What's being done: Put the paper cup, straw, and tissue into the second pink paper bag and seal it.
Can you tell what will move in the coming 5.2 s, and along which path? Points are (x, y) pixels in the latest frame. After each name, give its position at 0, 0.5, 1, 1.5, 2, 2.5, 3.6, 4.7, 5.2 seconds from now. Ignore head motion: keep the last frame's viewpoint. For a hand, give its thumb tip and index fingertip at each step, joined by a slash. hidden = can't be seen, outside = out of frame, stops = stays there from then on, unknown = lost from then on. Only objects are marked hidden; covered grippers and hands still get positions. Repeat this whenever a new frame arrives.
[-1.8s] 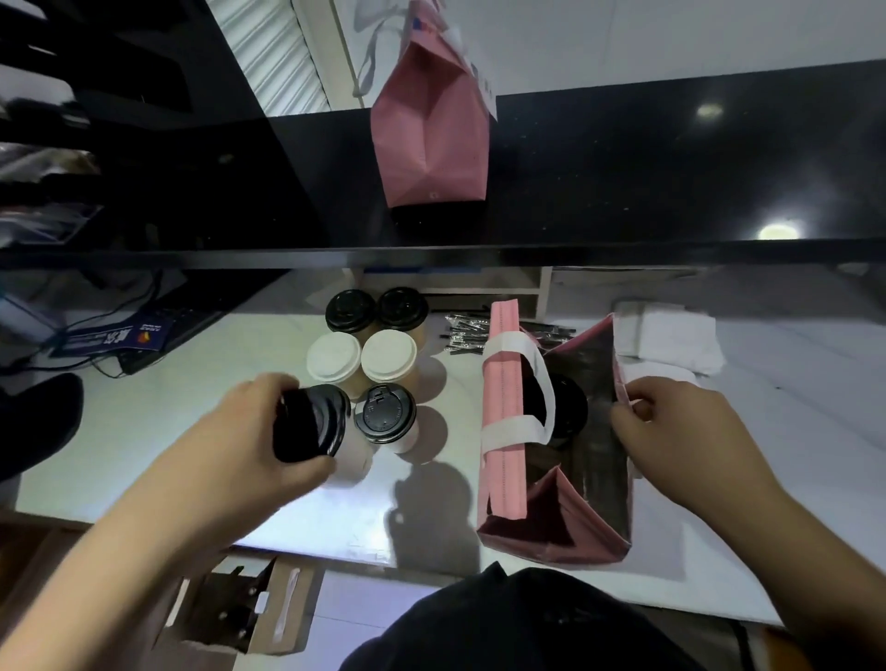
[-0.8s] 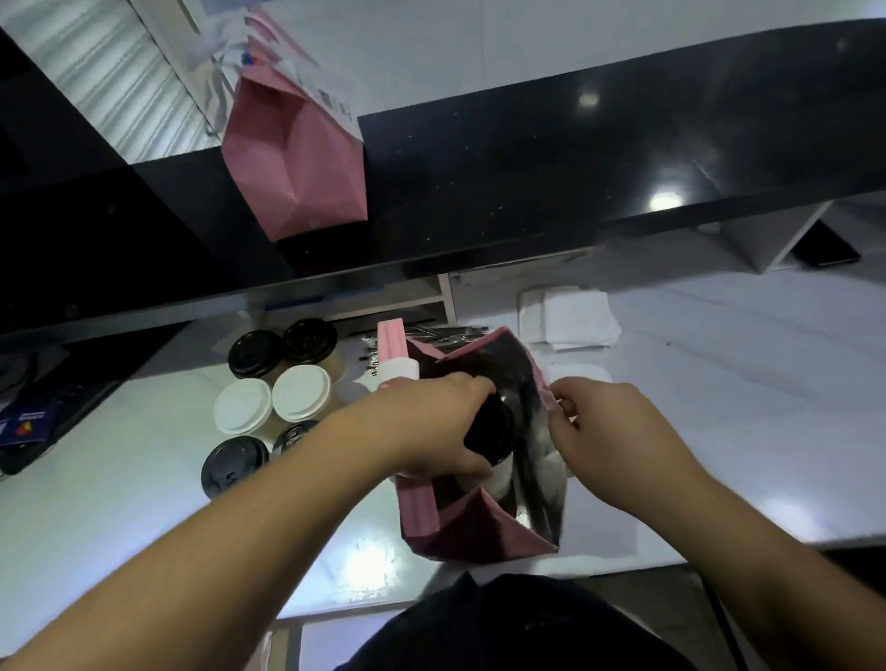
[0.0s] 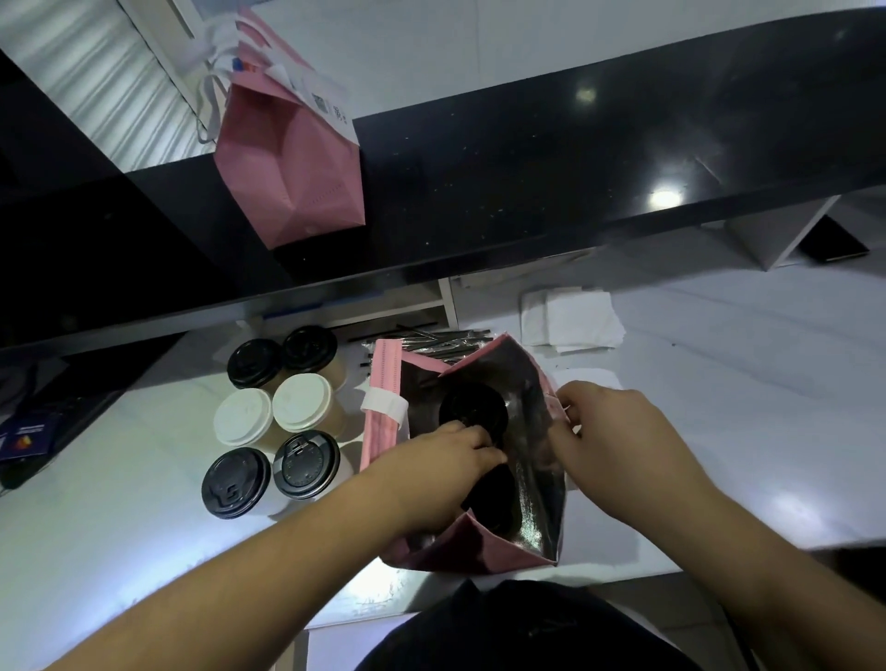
white paper cup with black lid: (493, 498) (491, 489) (490, 441) stops
pink bag with white handles: (471, 463) (468, 452) (517, 425) (511, 411) (511, 408) (512, 408) (511, 422) (512, 427) (504, 432)
left hand: (457, 483)/(507, 444) (467, 486)/(510, 446) (367, 357)/(376, 359) (385, 378)/(398, 373) (391, 385)/(412, 374) (402, 378)/(416, 375) (371, 352)/(384, 354) (463, 398)/(461, 361) (478, 524)/(464, 417)
right hand: (558, 412)/(564, 429) (559, 403)/(565, 428) (579, 372)/(583, 408) (568, 370)/(574, 404) (574, 375)/(574, 404) (571, 376)/(570, 403) (568, 378)/(569, 406) (561, 363)/(569, 335) (540, 328)/(527, 326)

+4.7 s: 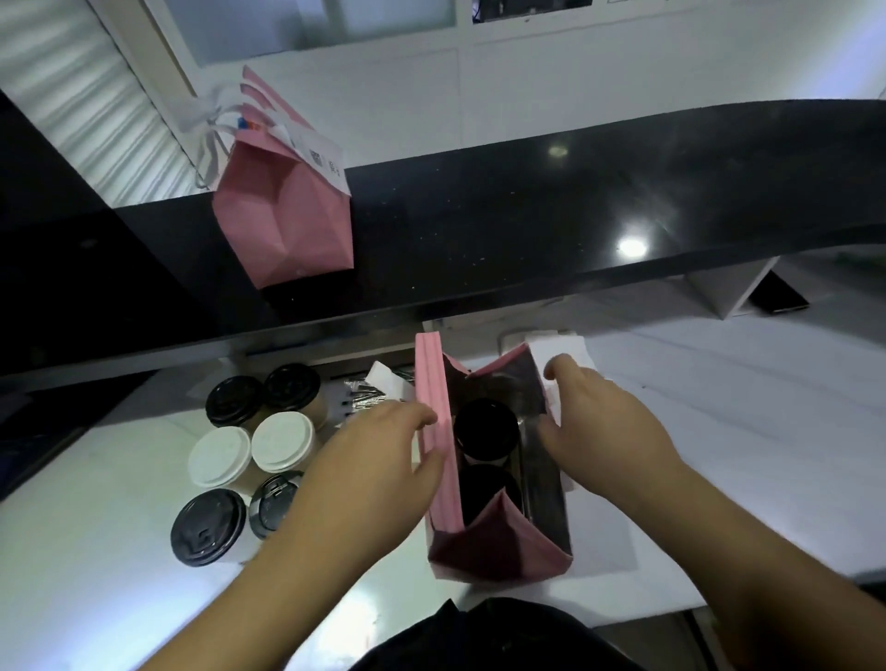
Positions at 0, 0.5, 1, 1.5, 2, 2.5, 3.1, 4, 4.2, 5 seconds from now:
pink bag with white handles: (494, 468) (486, 473) (495, 475) (495, 482) (495, 454) (501, 453) (492, 459) (463, 482) (469, 486) (486, 488)
white tissue: (561, 347) (561, 347) (561, 347) (561, 347) (561, 347) (554, 353) (607, 333) (451, 460) (451, 487) (485, 474)
left hand: (447, 440)/(446, 403) (461, 567)/(448, 458) (397, 443)/(443, 410) (425, 427)/(444, 386) (445, 422)/(442, 389) (417, 408)/(432, 397) (404, 392)/(415, 390) (402, 389)/(407, 397) (405, 394)/(407, 402) (413, 544)/(418, 485)
right hand: (539, 405)/(547, 379) (520, 371)/(507, 368) (587, 409)/(575, 420) (591, 480)/(587, 495) (554, 356)/(559, 357) (538, 360)/(548, 351) (632, 313)/(622, 314) (474, 473)/(472, 466) (446, 519)/(475, 504) (578, 503)/(549, 448)

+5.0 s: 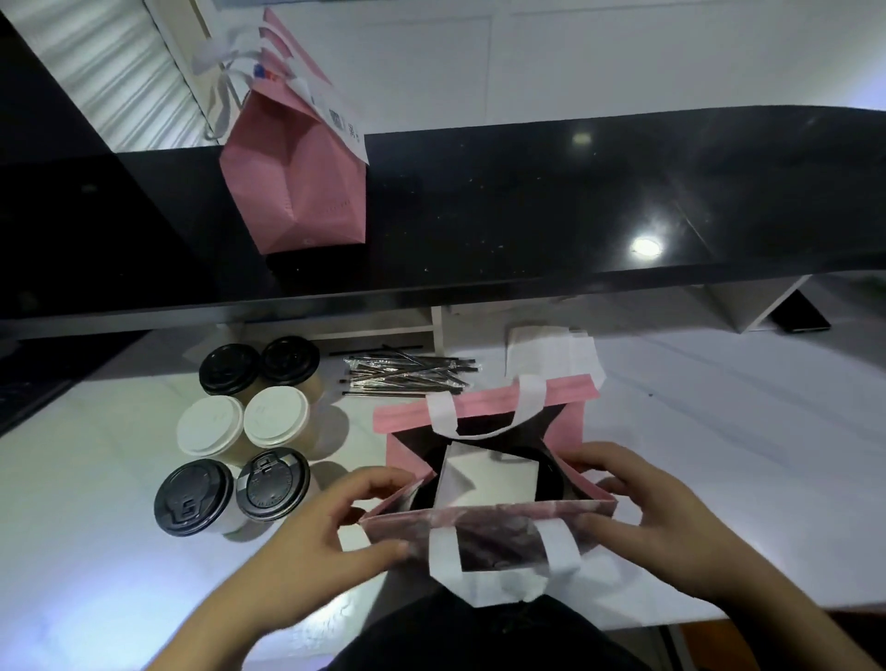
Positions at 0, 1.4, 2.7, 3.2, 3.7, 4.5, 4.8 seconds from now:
pink bag with white handles: (487, 491) (484, 495) (498, 497) (494, 495) (500, 482) (458, 160) (419, 155)
left hand: (407, 543)/(416, 481) (420, 489)/(411, 468) (442, 452)/(452, 441) (399, 435)/(423, 422) (391, 393)/(401, 373) (422, 214)/(401, 165) (391, 207)/(376, 159)
right hand: (581, 516)/(558, 457) (566, 473)/(572, 455) (574, 453)/(572, 451) (579, 454)/(560, 426) (564, 432)/(582, 454) (484, 28)/(494, 33) (432, 33)/(435, 41)

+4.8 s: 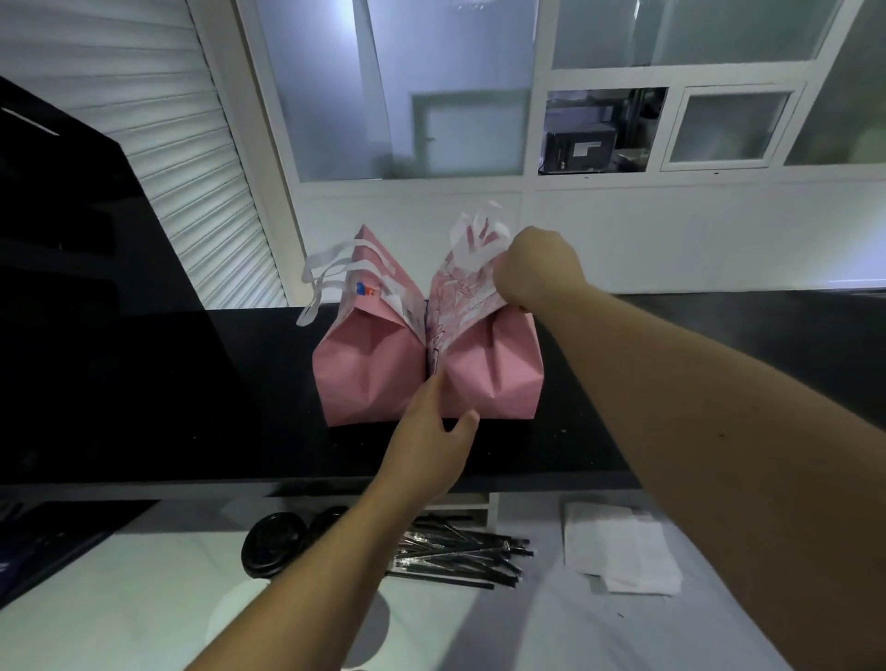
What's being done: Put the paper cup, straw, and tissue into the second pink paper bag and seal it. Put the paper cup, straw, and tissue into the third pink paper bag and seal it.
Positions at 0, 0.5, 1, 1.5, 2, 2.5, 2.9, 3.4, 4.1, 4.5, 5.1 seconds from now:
left hand: (472, 409)/(457, 360) (466, 444)/(443, 400) (525, 613)/(515, 547) outside unknown
right hand: (513, 264)/(516, 270) (501, 307)/(514, 309) (580, 653)/(612, 598) outside unknown

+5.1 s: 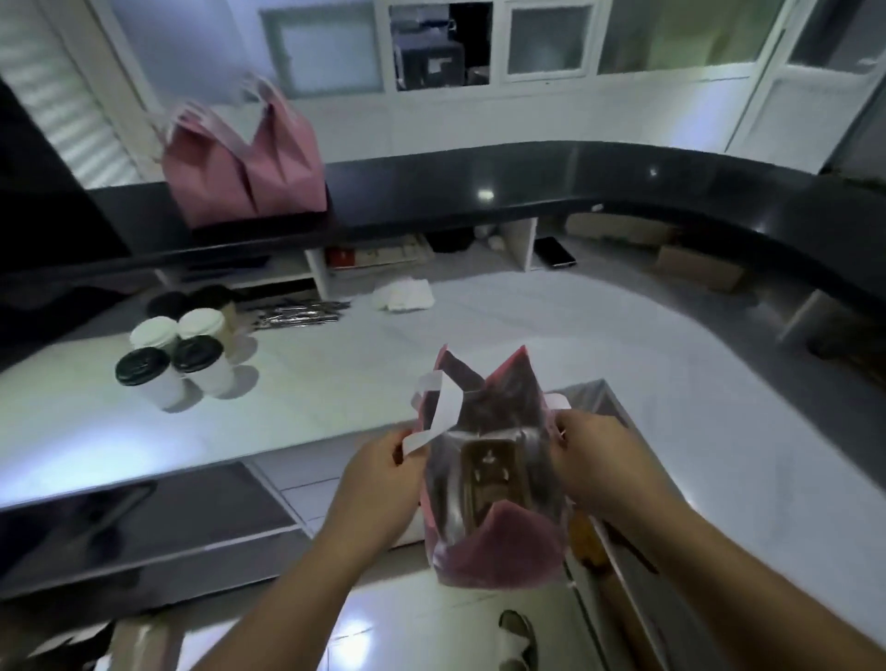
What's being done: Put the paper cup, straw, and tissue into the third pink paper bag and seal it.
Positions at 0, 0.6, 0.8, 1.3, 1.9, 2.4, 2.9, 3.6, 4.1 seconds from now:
pink bag with white handles: (491, 473) (364, 358) (342, 352) (309, 340) (320, 349) (309, 344) (309, 347) (305, 345) (309, 339)
white paper cup with black lid: (205, 364) (205, 364) (205, 364) (205, 364) (208, 358) (197, 307) (310, 294) (323, 332) (281, 272)
left hand: (429, 429)/(443, 444) (300, 320)/(314, 330) (274, 310)/(288, 319) (236, 288)/(247, 290) (215, 352)/(197, 337) (201, 306)/(172, 272) (304, 299)/(310, 263) (311, 336)/(322, 310) (238, 260)/(238, 256)
right hand: (544, 428)/(544, 447) (393, 299)/(402, 313) (367, 292)/(375, 306) (314, 289)/(324, 303) (317, 296)/(322, 306) (313, 296)/(317, 303) (326, 292)/(326, 299) stops

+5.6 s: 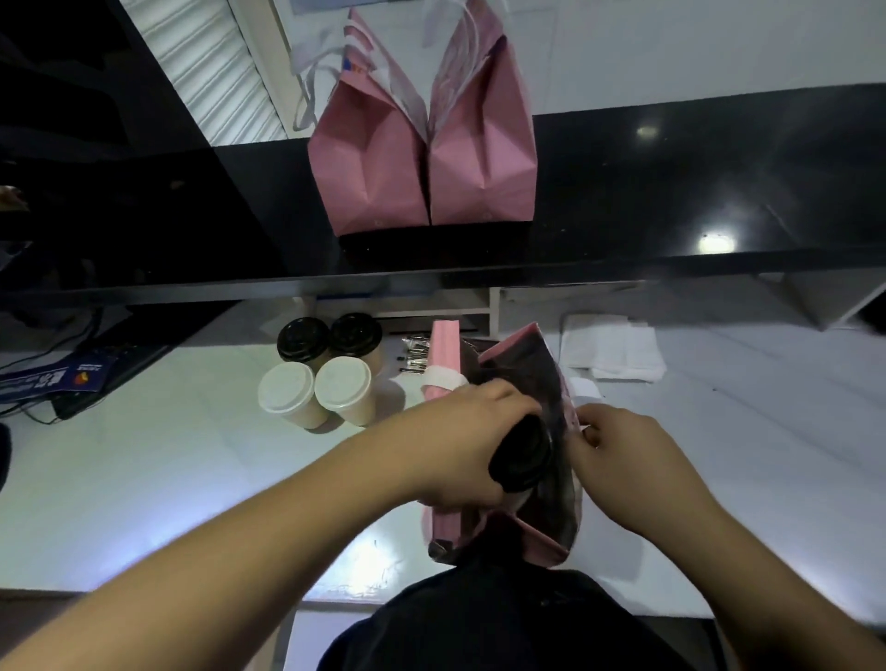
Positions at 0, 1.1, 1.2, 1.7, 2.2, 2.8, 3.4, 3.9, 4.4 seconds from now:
pink bag with white handles: (505, 450) (494, 449) (491, 448) (527, 434) (548, 424) (550, 421) (536, 422) (554, 444) (558, 429)
white paper cup with black lid: (519, 457) (515, 505) (515, 505) (543, 462) stops
wrapped straws: hidden hidden hidden hidden (441, 372) (444, 392) (427, 395) (579, 305) hidden
left hand: (516, 488)/(541, 407) (488, 481)/(541, 471) (495, 477)/(541, 469) (406, 322)/(417, 313) (431, 377)/(446, 370) (427, 388)/(434, 384) (421, 414)/(427, 413) (578, 344)/(592, 341) (531, 384)/(549, 374)
right hand: (567, 422)/(580, 457) (579, 435)/(592, 451) (575, 427)/(587, 450) (620, 405)/(630, 446) (634, 412)/(633, 439) (638, 411)/(626, 433) (603, 403)/(615, 432) (620, 405)/(631, 435) (627, 402)/(628, 394)

